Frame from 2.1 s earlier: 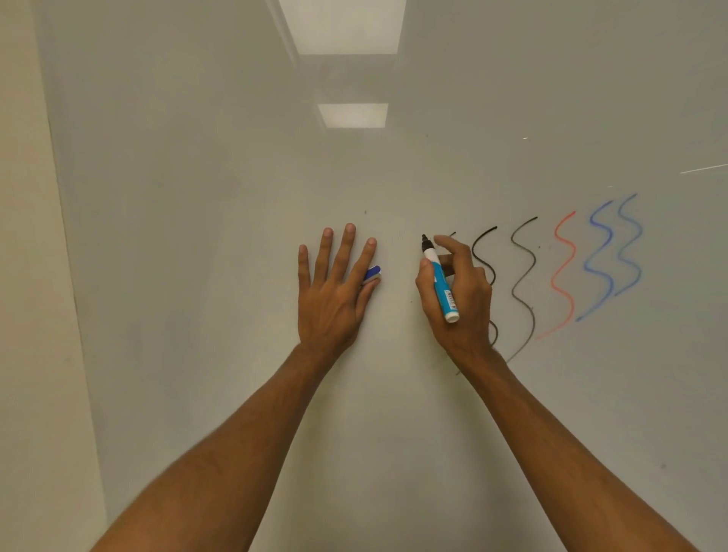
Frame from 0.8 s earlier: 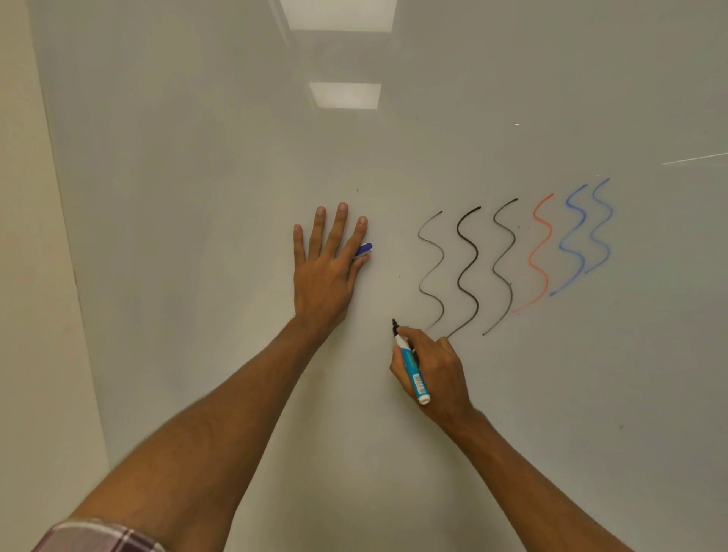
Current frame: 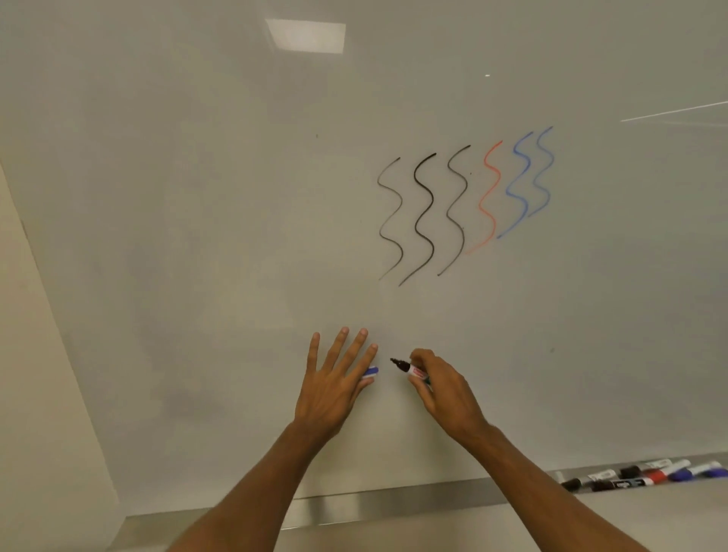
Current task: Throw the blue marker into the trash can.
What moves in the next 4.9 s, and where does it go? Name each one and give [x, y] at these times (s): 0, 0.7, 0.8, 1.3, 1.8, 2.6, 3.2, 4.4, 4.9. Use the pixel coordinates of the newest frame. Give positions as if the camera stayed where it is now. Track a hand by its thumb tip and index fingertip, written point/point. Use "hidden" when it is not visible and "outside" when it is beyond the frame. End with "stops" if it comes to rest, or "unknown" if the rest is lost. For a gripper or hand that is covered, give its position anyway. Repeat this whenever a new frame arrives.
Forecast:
blue marker with light-blue barrel: [417, 372] [555, 453] [590, 471] outside outside outside outside outside outside
blue marker cap: [370, 372] [510, 450] [543, 467] outside outside outside outside outside hidden
left hand: [368, 376]/[368, 342] [500, 470]/[496, 444] [527, 494]/[524, 472] outside outside outside outside outside outside
right hand: [411, 374]/[409, 359] [540, 456]/[530, 448] [579, 480]/[565, 468] outside outside outside outside outside outside

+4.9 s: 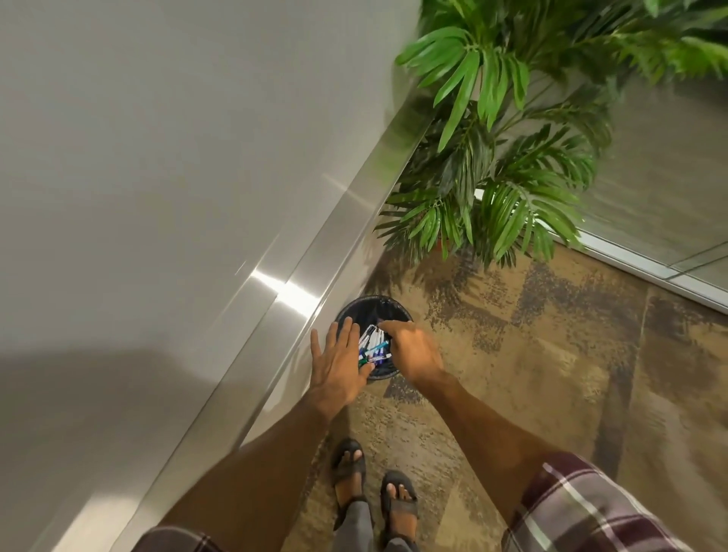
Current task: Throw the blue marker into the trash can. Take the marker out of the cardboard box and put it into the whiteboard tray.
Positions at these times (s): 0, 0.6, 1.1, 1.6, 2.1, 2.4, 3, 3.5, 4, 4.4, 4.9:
left hand: [372, 357]/[354, 317] [390, 396]/[362, 345] [344, 547]/[281, 484] outside unknown
right hand: [400, 344]/[379, 322] [386, 380]/[386, 334] outside/[306, 457] outside unknown

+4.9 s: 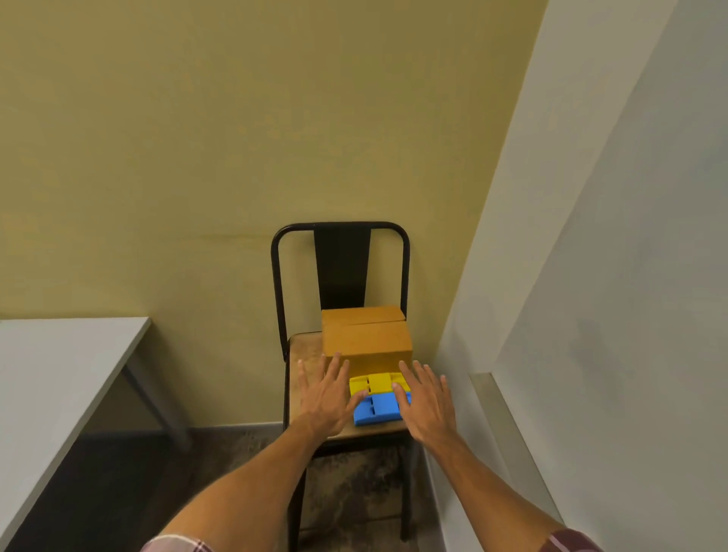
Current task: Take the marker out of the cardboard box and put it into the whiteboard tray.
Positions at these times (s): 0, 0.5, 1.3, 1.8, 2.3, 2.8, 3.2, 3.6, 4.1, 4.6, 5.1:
left hand: [367, 385]/[347, 355] [348, 328]/[335, 312] [345, 322]/[336, 306] [346, 297]/[336, 286] [353, 297]/[344, 282] [358, 310]/[343, 288] [365, 335]/[357, 301] [344, 307]/[342, 287] [300, 333]/[308, 310] [337, 313]/[335, 290] [358, 313]/[349, 279]
right hand: [396, 382]/[404, 358] [391, 331]/[400, 315] [385, 317]/[400, 306] [397, 310]/[399, 319] [395, 340]/[402, 338] [390, 347]/[407, 319] [371, 337]/[383, 306] [394, 321]/[388, 301] [415, 344]/[421, 328] [385, 327]/[386, 320] [373, 319]/[383, 292]

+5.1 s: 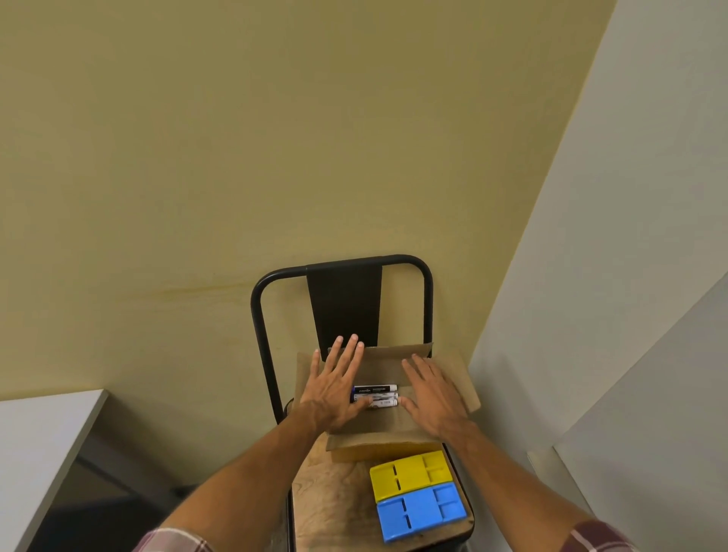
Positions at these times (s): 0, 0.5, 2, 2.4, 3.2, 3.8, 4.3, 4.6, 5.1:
bunch of blue- and black-capped markers: [371, 396] [363, 386] [376, 381] [456, 391] outside outside outside outside outside
left hand: [377, 392]/[359, 341] [365, 376]/[356, 331] [367, 355]/[355, 339] [449, 357]/[446, 382] outside outside outside outside outside
right hand: [396, 394]/[405, 353] [373, 417]/[367, 387] [402, 430]/[401, 399] [475, 434]/[477, 405] outside outside outside outside outside

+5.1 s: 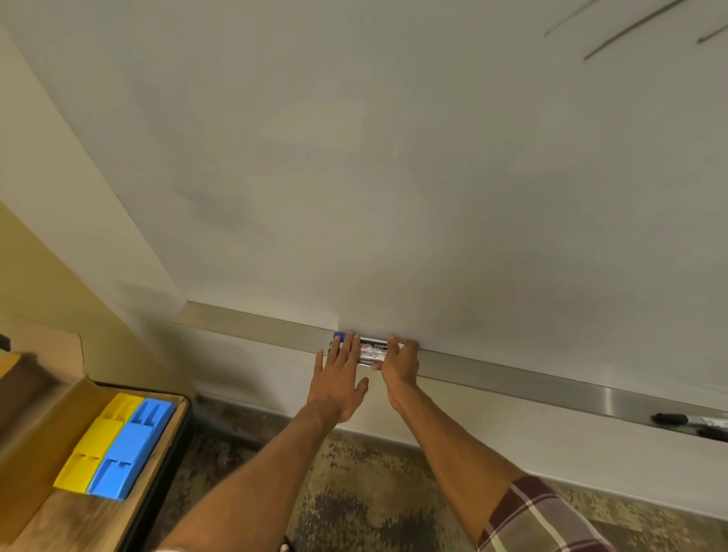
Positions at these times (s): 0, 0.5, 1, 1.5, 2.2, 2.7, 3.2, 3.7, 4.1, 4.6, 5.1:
white marker with black cap: [694, 421] [694, 421] [694, 421] [694, 421] [694, 421] [694, 421] [694, 421] [694, 421] [694, 421] [688, 418] [665, 422]
black-labelled marker with black cap: [715, 435] [715, 435] [715, 435] [715, 435] [715, 435] [715, 435] [715, 435] [715, 435] [720, 436] [713, 419] [689, 418]
left hand: [368, 373]/[354, 333] [370, 368]/[351, 332] [366, 380]/[343, 337] [384, 377]/[360, 339] [495, 436]/[468, 376] [669, 506]/[624, 430] outside outside/[700, 409] [722, 439]/[692, 402] [726, 418]/[692, 406] [683, 417]/[697, 419]
right hand: [392, 339]/[395, 342] [395, 360]/[405, 347] [393, 363]/[396, 348] [404, 373]/[414, 351] [510, 438]/[532, 404] [688, 506]/[711, 472] outside outside outside outside/[724, 416] [723, 425]/[704, 408]

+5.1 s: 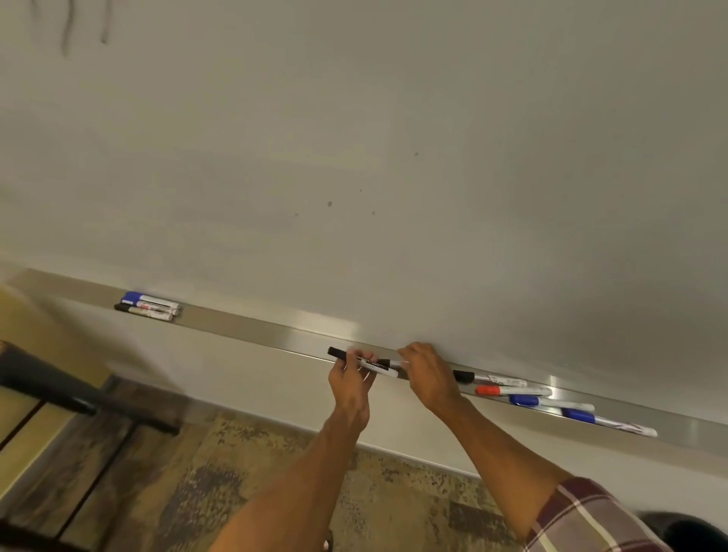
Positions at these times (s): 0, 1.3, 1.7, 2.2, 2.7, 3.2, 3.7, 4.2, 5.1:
white marker with black cap: [363, 363] [400, 362] [406, 365] [395, 370] [311, 370] [170, 383] [116, 366] [154, 323] [209, 319]
black-labelled marker with black cap: [405, 365] [392, 367] [399, 370] [389, 375] [306, 378] [156, 396] [102, 379] [143, 331] [200, 324]
white marker with black cap: [489, 379] [483, 375] [485, 379] [421, 361] [320, 363] [166, 376] [112, 360] [151, 316] [214, 313]
left hand: [353, 352]/[363, 354] [390, 352]/[391, 352] [395, 354]/[396, 352] [392, 362]/[392, 358] [308, 367]/[309, 359] [140, 384]/[141, 383] [75, 366]/[80, 363] [126, 315]/[130, 312] [170, 307]/[177, 293]
right hand: [406, 365]/[400, 352] [451, 363]/[440, 351] [471, 379]/[467, 372] [415, 355]/[407, 353] [310, 363]/[306, 373] [206, 354]/[203, 361] [131, 345]/[142, 352] [166, 310]/[157, 313] [214, 316]/[215, 311]

